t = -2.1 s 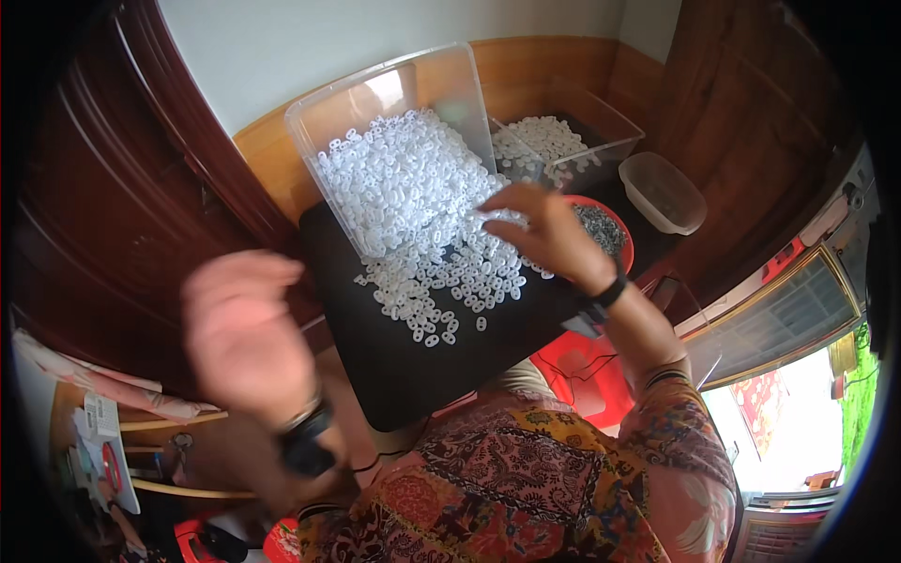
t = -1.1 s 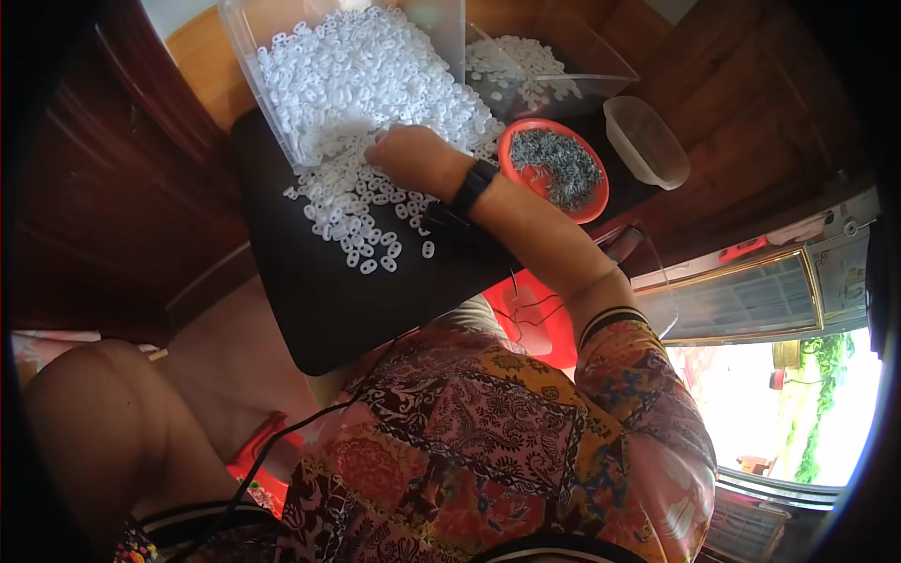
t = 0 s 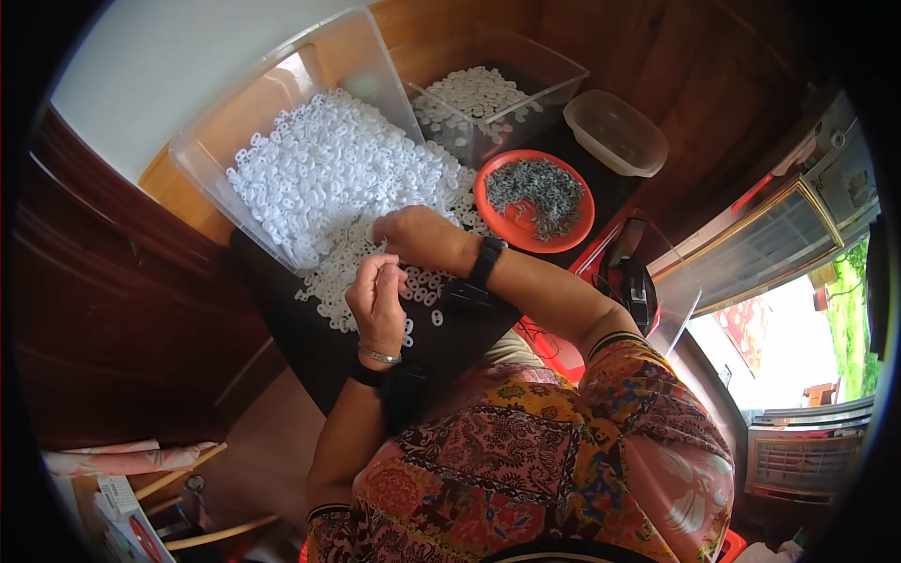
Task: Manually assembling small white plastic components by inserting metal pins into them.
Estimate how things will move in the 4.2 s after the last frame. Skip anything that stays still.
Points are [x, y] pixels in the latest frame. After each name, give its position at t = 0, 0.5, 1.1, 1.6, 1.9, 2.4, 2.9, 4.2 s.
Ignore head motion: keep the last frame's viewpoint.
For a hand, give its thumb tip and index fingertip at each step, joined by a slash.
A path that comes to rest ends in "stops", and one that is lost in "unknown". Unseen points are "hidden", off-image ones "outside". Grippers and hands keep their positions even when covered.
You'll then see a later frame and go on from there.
white oval plastic piece: hidden [387, 253] [404, 265] [399, 263] [396, 261] [392, 260] [392, 260] [384, 260]
left hand: [388, 264]/[395, 261] [380, 257]/[391, 261] [386, 260]/[397, 271] [409, 269]/[418, 280] [396, 266]/[406, 279] [386, 261]/[397, 270] [386, 263]/[398, 275] [374, 258]/[385, 266]
right hand: [389, 246]/[384, 240] [396, 254]/[387, 247] [410, 276]/[407, 260] [426, 281]/[423, 267] [487, 226]/[481, 218] [536, 197]/[530, 195] [514, 202]/[513, 201] [534, 196]/[531, 189]

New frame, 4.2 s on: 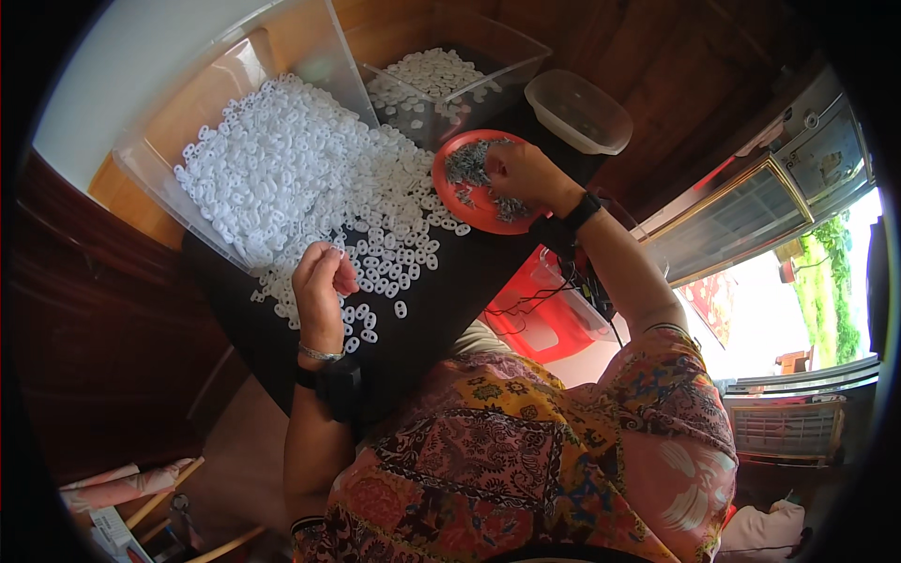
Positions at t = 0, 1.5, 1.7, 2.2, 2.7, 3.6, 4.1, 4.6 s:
white oval plastic piece: [342, 252] [359, 252] [357, 251] [358, 252] [357, 251] [349, 252] [318, 246] [280, 250]
left hand: [331, 251]/[344, 258] [356, 255]/[364, 267] [356, 255]/[363, 270] [357, 257]/[363, 267] [354, 255]/[360, 270] [352, 259]/[361, 268] [314, 247]/[325, 255] [277, 250]/[288, 254]
right hand: [497, 177]/[493, 171] [369, 238]/[365, 243] stops

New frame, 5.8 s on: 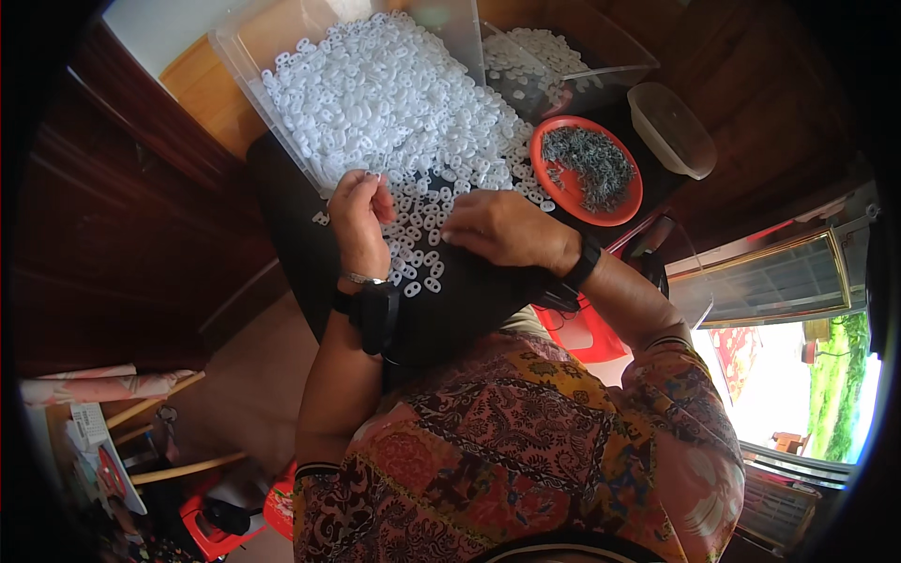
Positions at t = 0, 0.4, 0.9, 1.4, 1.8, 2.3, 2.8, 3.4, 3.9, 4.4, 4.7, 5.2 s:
white oval plastic piece: [374, 173] [392, 182] [401, 185] [403, 186] [402, 189] [403, 192] [397, 192] [400, 189] hidden hidden hidden [404, 200]
white oval plastic piece: hidden [412, 166] [431, 148] [436, 145] [432, 146] [430, 156] [424, 164] [429, 162] hidden hidden hidden [431, 179]
left hand: [370, 175]/[383, 181] [384, 183]/[397, 191] [395, 185]/[409, 193] [396, 187]/[409, 197] [399, 189]/[409, 200] [401, 192]/[408, 204] [390, 191]/[403, 200] [392, 188]/[403, 198] [390, 185]/[408, 197] [394, 186]/[409, 209] [386, 194]/[402, 220] [384, 189]/[396, 211]
right hand: [457, 238]/[452, 230] [414, 177]/[400, 179] [424, 175]/[413, 165] [426, 173]/[412, 165] [421, 179]/[408, 169] [418, 186]/[406, 176] [411, 209]/[402, 180] [410, 211]/[401, 177] [411, 211]/[401, 180] [416, 210]/[407, 186] [411, 215]/[404, 197] [410, 210]/[402, 192]

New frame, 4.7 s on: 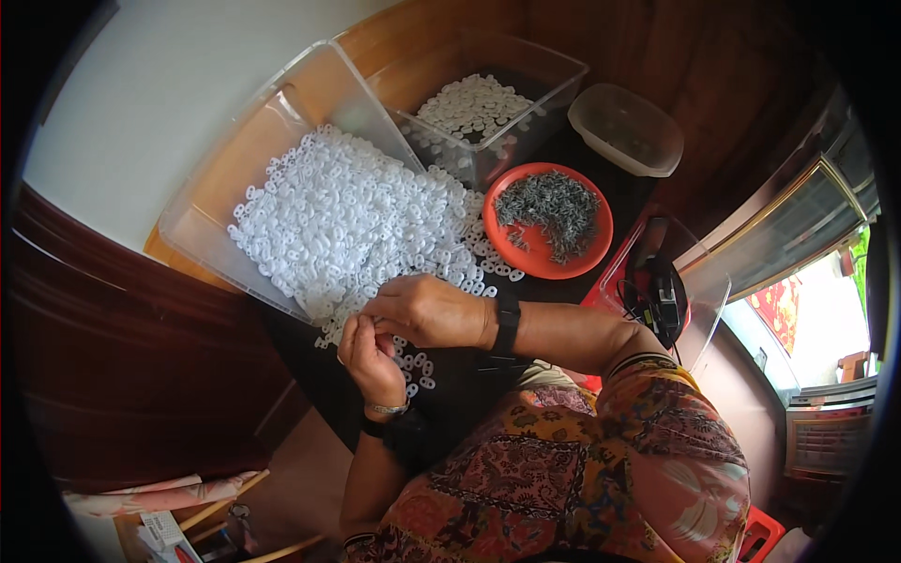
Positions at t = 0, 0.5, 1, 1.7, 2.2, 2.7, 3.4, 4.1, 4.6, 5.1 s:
left hand: [360, 315]/[380, 333] [357, 309]/[374, 326] [351, 297]/[370, 312] [338, 298]/[355, 307] [342, 295]/[359, 306] [344, 294]/[359, 306] [381, 301]/[390, 302] [370, 299]/[380, 308] stops
right hand: [383, 331]/[372, 317] [381, 327]/[369, 314] [425, 84]/[420, 51] [400, 289]/[398, 282] [410, 260]/[405, 253] [407, 293]/[405, 285] [392, 299]/[391, 293] [550, 213]/[545, 209] [534, 227]/[529, 225] [532, 226]/[531, 222]

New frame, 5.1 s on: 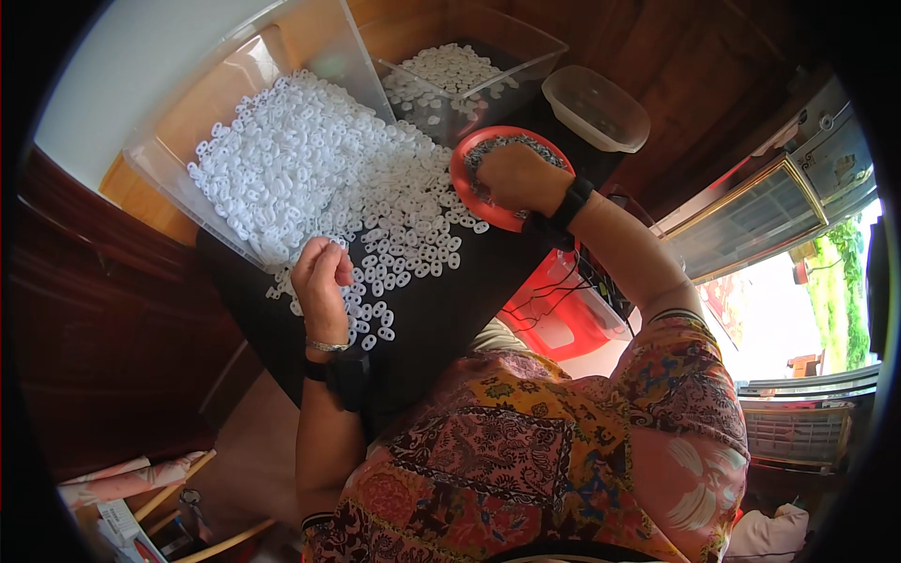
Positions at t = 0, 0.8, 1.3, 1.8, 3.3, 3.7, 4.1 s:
white oval plastic piece: [339, 242] [351, 242] [352, 243] [360, 244] [331, 243] [300, 244] [321, 243]
small metal pin: hidden hidden [361, 244] [367, 226] hidden hidden hidden
left hand: [331, 244]/[343, 255] [345, 245]/[355, 255] [343, 242]/[356, 250] [353, 245]/[364, 254] [334, 244]/[345, 256] [296, 245]/[308, 252] [313, 244]/[327, 254]
right hand: [498, 188]/[497, 184] [420, 199]/[415, 199] [367, 248]/[360, 243] [375, 221]/[371, 223] [367, 232]/[369, 227] [385, 291]/[378, 285] [370, 253]/[367, 247]

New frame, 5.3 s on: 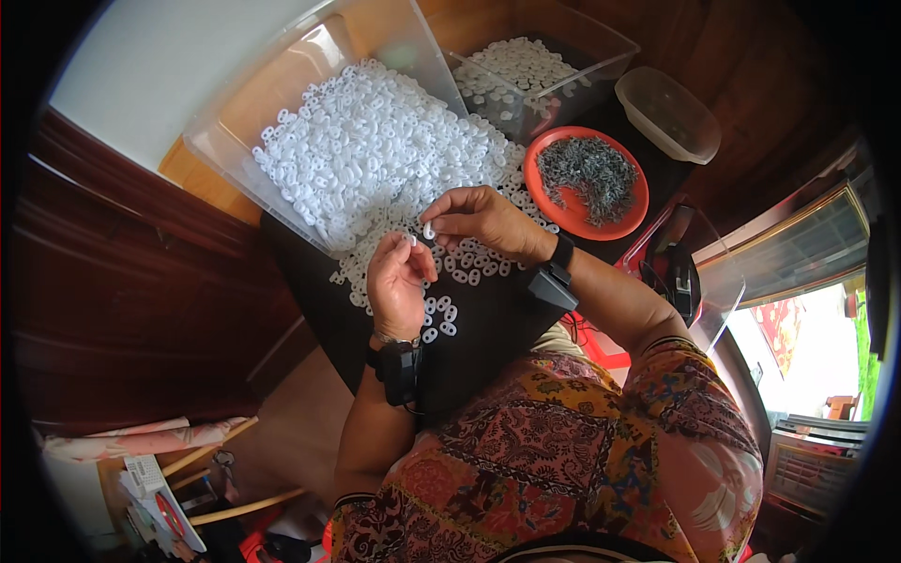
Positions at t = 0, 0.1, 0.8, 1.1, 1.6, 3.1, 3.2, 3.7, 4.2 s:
left hand: [400, 241]/[411, 246] [402, 241]/[413, 246] [404, 243]/[416, 247] [406, 243]/[419, 248] [405, 240]/[421, 246] [421, 248]/[426, 263] [420, 248]/[425, 263] [417, 245]/[427, 257] [406, 241]/[424, 250]
right hand: [436, 229]/[425, 224] [433, 226]/[425, 225] [435, 226]/[427, 225] [433, 239]/[422, 233] [436, 228]/[425, 222] [433, 234]/[424, 228] [433, 238]/[424, 232] [429, 263]/[420, 238] [430, 262]/[422, 240]

